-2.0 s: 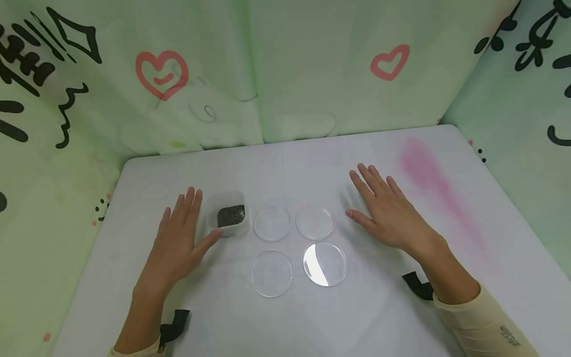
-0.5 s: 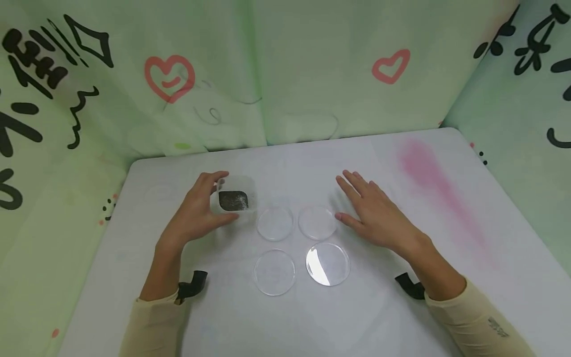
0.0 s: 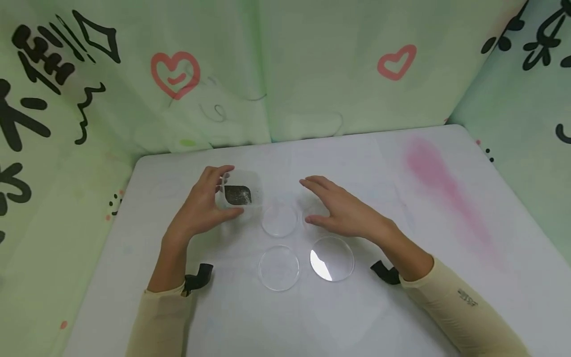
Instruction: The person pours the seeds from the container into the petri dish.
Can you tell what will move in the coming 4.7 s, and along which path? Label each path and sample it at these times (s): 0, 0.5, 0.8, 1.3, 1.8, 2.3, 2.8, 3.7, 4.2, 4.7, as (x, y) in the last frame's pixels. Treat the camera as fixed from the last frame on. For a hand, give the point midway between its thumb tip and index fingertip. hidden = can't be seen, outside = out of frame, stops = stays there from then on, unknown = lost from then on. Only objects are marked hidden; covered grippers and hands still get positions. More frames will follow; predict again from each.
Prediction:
small translucent plastic seed container: (240, 191) (238, 191) (241, 193) (244, 195) (247, 196) (252, 196) (255, 197) stops
left hand: (247, 189) (245, 188) (249, 190) (251, 193) (255, 194) (259, 196) stops
right hand: (311, 200) (289, 210) (289, 215) stops

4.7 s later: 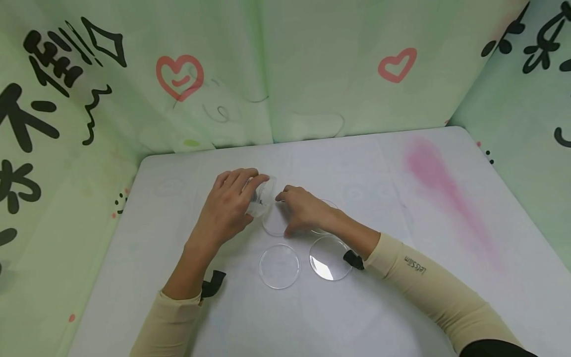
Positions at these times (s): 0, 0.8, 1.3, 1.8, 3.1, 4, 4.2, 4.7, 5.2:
left hand: (264, 195) (267, 193) (269, 192) (272, 192) (276, 192) stops

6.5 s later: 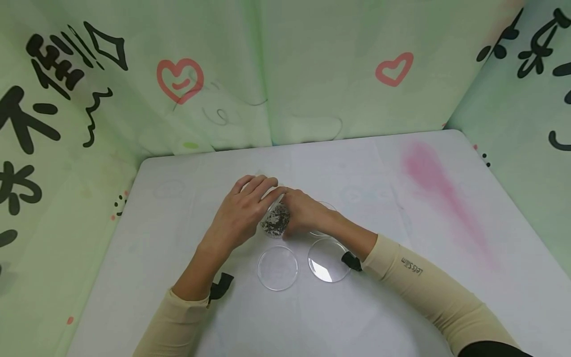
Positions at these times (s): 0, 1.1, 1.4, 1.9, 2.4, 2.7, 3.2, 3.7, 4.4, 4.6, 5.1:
small translucent plastic seed container: (269, 198) (268, 196) (264, 195) (253, 197) (236, 197) (228, 202) stops
left hand: (277, 196) (276, 196) (265, 195) (256, 197) (241, 195) (233, 196) (222, 198) (264, 246) (285, 267) (284, 268) (279, 261)

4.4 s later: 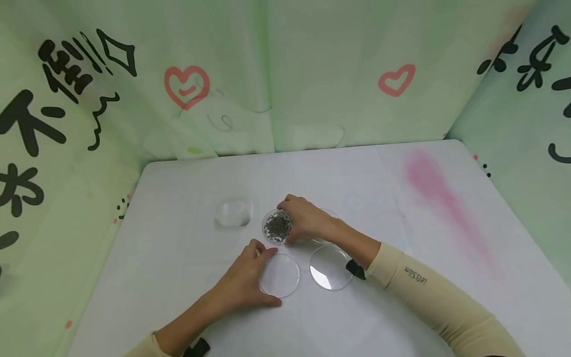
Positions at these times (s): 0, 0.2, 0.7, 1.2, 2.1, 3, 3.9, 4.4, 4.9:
clear round petri dish lid: (279, 275) (279, 275) (273, 270) (263, 257) (253, 245) (246, 243) (271, 227) (279, 227) (280, 225)
left hand: (287, 274) (286, 274) (281, 267) (271, 256) (259, 245) (260, 237) (285, 224) (289, 222) (298, 225)
right hand: (290, 225) (289, 225) (289, 225) (289, 225) (289, 225) (289, 225) (292, 224) (304, 219) (312, 217)

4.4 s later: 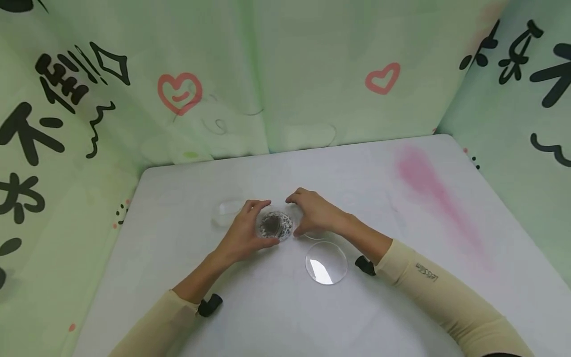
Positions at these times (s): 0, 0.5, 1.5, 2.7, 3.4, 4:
small translucent plastic seed container: (228, 210) (228, 210) (228, 210) (233, 196) (253, 190) (277, 193)
left hand: (283, 221) (292, 223) (236, 198) (240, 194) (264, 189) (285, 192)
right hand: (298, 217) (305, 214) (326, 220) stops

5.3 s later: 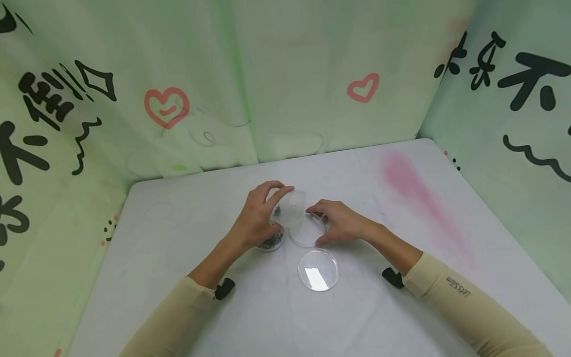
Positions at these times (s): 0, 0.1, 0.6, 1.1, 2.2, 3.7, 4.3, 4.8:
left hand: (294, 206) (295, 207) (298, 207) (298, 205) (306, 204) (307, 208) (309, 208) (304, 209)

